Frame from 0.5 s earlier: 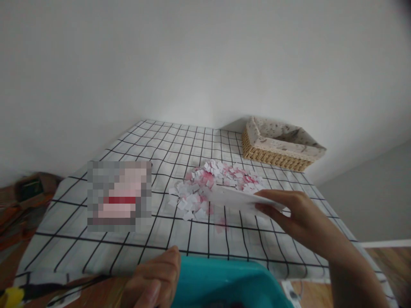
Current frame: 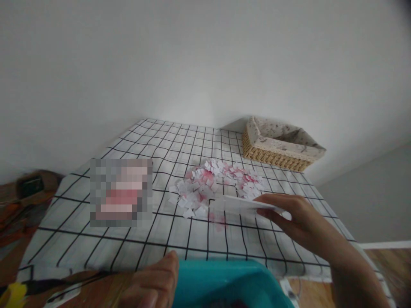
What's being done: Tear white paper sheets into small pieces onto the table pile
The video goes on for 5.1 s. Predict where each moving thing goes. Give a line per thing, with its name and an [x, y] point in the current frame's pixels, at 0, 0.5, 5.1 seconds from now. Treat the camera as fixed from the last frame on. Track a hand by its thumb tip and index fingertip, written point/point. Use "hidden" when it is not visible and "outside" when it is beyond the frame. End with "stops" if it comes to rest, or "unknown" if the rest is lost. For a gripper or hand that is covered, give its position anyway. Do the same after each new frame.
white plastic scraper card: [249, 206] [253, 226] [238, 226]
teal plastic bin: [223, 288] outside hidden
left hand: [154, 285]/outside [162, 304]/outside unknown
right hand: [259, 207]/[248, 211] [263, 229]/[253, 234] [248, 219]/[243, 202]

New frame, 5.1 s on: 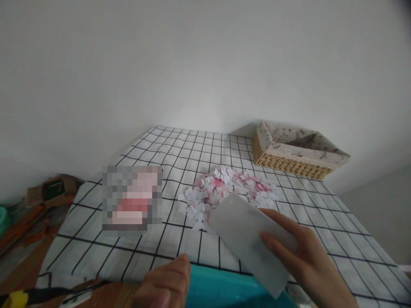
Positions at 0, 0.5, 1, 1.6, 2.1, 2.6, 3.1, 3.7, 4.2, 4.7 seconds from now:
white plastic scraper card: [252, 241] [261, 241] [278, 251] [281, 256] [306, 262] [288, 241] [284, 247] [275, 250] [303, 245] [284, 242]
teal plastic bin: hidden hidden [234, 302] outside outside outside outside outside outside [234, 286]
right hand: [263, 234]/[256, 214] [269, 232]/[257, 218] [282, 236]/[268, 221] [290, 244]/[276, 227] [318, 250]/[305, 232] [306, 245]/[287, 227] [305, 253]/[283, 236] [291, 248]/[273, 230] [315, 241]/[303, 221] [297, 233]/[291, 221]

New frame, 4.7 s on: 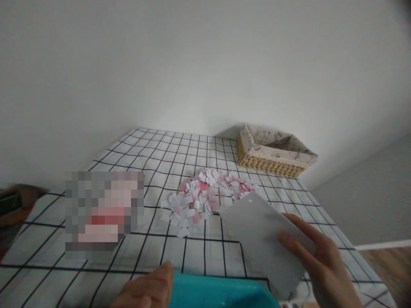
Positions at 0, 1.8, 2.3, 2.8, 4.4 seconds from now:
white plastic scraper card: [266, 240] [274, 232] [278, 231] [240, 243] [262, 235]
teal plastic bin: [218, 294] hidden hidden [217, 303] outside
right hand: [277, 231]/[272, 219] [280, 227]/[276, 220] [285, 227]/[282, 217] [251, 244]/[235, 229] [262, 232]/[263, 222]

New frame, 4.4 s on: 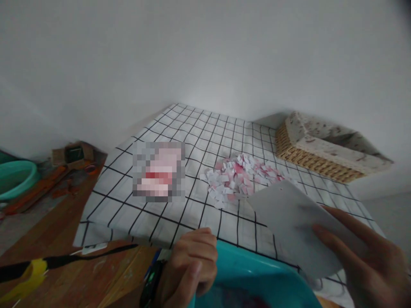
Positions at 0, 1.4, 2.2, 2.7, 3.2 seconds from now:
white plastic scraper card: [302, 227] [277, 211] [272, 207] [278, 206] [274, 204]
teal plastic bin: [247, 281] hidden [250, 273] [249, 278] [248, 281]
right hand: [305, 223]/[304, 216] [287, 207]/[272, 198] [283, 211]/[264, 201] [291, 207]/[275, 199] [289, 204]/[273, 195]

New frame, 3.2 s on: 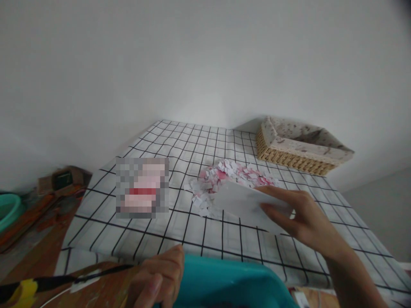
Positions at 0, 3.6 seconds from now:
white plastic scraper card: [250, 205] [256, 248]
left hand: [158, 276]/outside [157, 288]/outside
right hand: [263, 204]/[249, 197] [296, 262]/[266, 249]

